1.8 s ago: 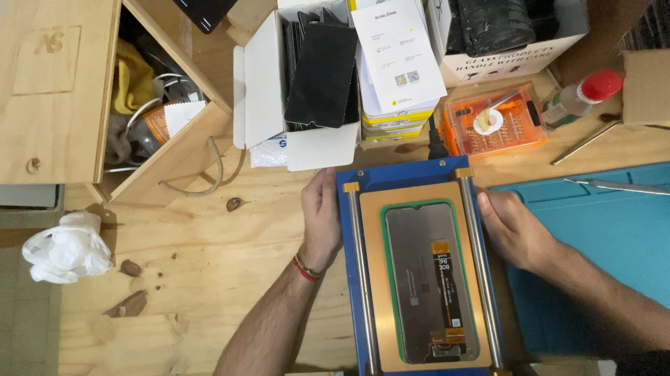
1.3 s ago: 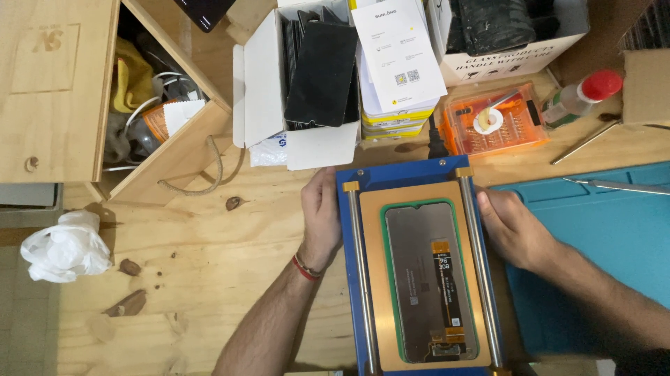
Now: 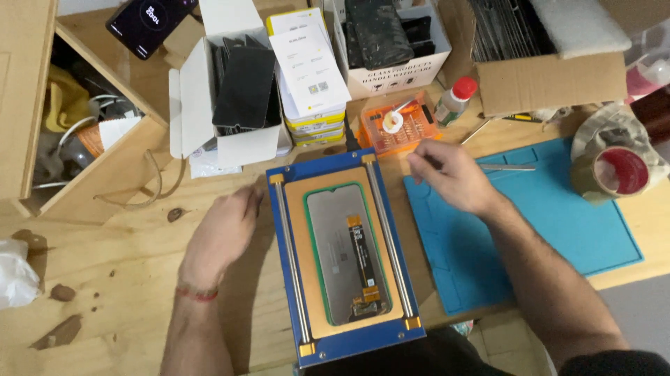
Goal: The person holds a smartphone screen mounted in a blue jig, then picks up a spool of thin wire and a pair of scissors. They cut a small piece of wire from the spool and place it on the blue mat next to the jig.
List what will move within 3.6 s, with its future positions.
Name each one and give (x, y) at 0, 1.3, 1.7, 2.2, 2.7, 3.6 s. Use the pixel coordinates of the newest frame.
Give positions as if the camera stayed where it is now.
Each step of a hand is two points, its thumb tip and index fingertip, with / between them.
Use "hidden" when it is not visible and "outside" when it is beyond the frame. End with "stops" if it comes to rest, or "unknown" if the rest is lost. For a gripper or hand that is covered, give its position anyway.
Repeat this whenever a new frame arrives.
white spool of thin wire: (393, 122) (383, 99) (316, 173) (306, 208) (266, 221) (218, 232)
short metal rod: (403, 106) hidden (408, 143) hidden hidden hidden
left hand: (258, 191)/(260, 212) (383, 115)/(391, 96) (337, 185)/(318, 165) (309, 219)/(308, 187) (273, 225)/(258, 204) (224, 236)/(214, 208)
right hand: (411, 156)/(414, 172) (413, 91)/(408, 111) (382, 154)/(409, 175) (358, 171)/(372, 198) (373, 162)/(378, 191) (468, 180)/(471, 205)

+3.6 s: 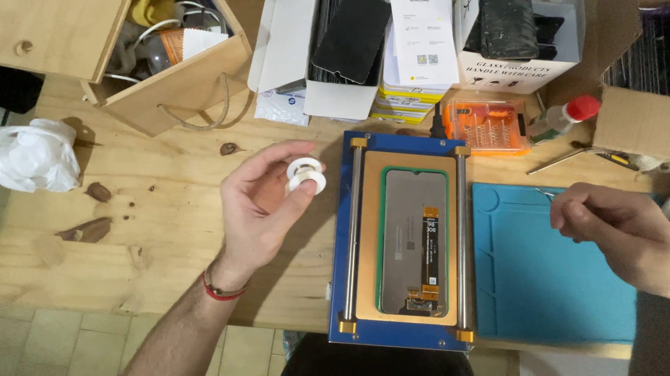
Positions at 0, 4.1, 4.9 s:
white spool of thin wire: (306, 176) hidden (245, 177)
left hand: (314, 183)/(310, 149) (294, 155)/(275, 172) (271, 168)/(248, 189)
right hand: (570, 204)/(558, 232) (566, 221)/(556, 238) (664, 132)/(559, 143)

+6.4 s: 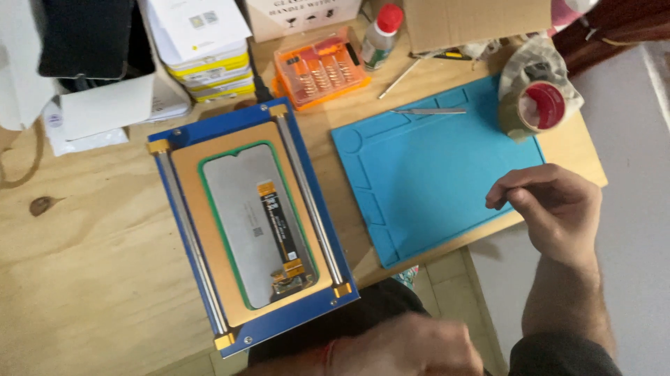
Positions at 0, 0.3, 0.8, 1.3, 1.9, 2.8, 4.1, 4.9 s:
small frayed grey rag: (477, 48) (477, 48) (477, 48) (477, 48) (477, 48) hidden (469, 89) (469, 90)
left hand: outside (464, 217)/(456, 225) (440, 188)/(436, 197) (442, 198)/(439, 204) (459, 214)/(445, 223) (447, 208)/(443, 219) (456, 212)/(448, 219) (449, 217)/(441, 232)
right hand: (512, 193)/(506, 184) (499, 173)/(496, 173) (464, 159)/(468, 151) (503, 184)/(504, 183) (476, 70)/(447, 47) (471, 53)/(462, 43) (479, 85)/(504, 76) (515, 170)/(504, 160)

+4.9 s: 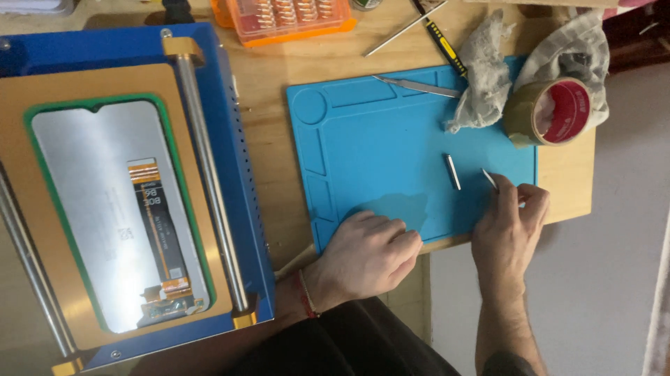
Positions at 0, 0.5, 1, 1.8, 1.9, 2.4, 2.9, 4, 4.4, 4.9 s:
white spool of thin wire: hidden hidden (391, 240) (374, 238) (375, 239) (394, 265) (396, 263) hidden hidden hidden
pink-handled scissors: (492, 183) (492, 198) (466, 265) (434, 251) (433, 250) (539, 187) (493, 177) stops
left hand: (411, 239)/(397, 255) (417, 237)/(394, 253) (414, 237)/(410, 246) (406, 238)/(397, 259) (405, 236)/(396, 257) (415, 260)/(395, 268) (415, 258)/(388, 270) (420, 267)/(391, 278) (415, 264)/(390, 271) (416, 254)/(404, 262)
right hand: (504, 191)/(495, 176) (497, 212)/(500, 196) (470, 291)/(444, 269) (445, 275)/(418, 260) (442, 273)/(417, 260) (508, 180)/(532, 177) (491, 184)/(493, 174) (541, 238)/(537, 242) (537, 221)/(535, 222) (554, 169)/(550, 172)

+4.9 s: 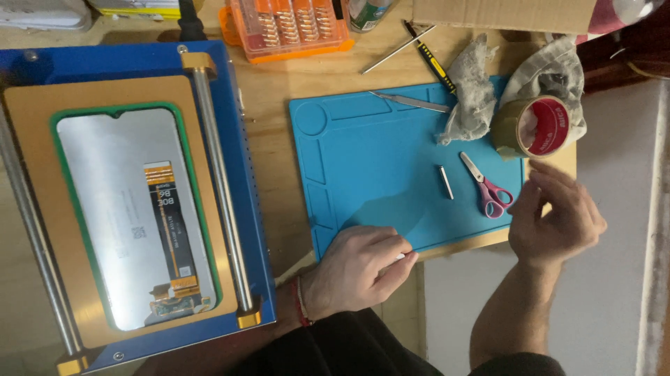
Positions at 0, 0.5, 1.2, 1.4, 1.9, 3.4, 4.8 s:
short metal rod: (446, 183) (435, 184) (387, 81) stops
left hand: (413, 255)/(401, 263) (408, 262)/(378, 273) (404, 270)/(392, 275) stops
right hand: (538, 175)/(534, 178) (432, 176)/(436, 175) (391, 59)/(393, 53) (387, 36)/outside (379, 6)/outside (390, 11)/outside outside

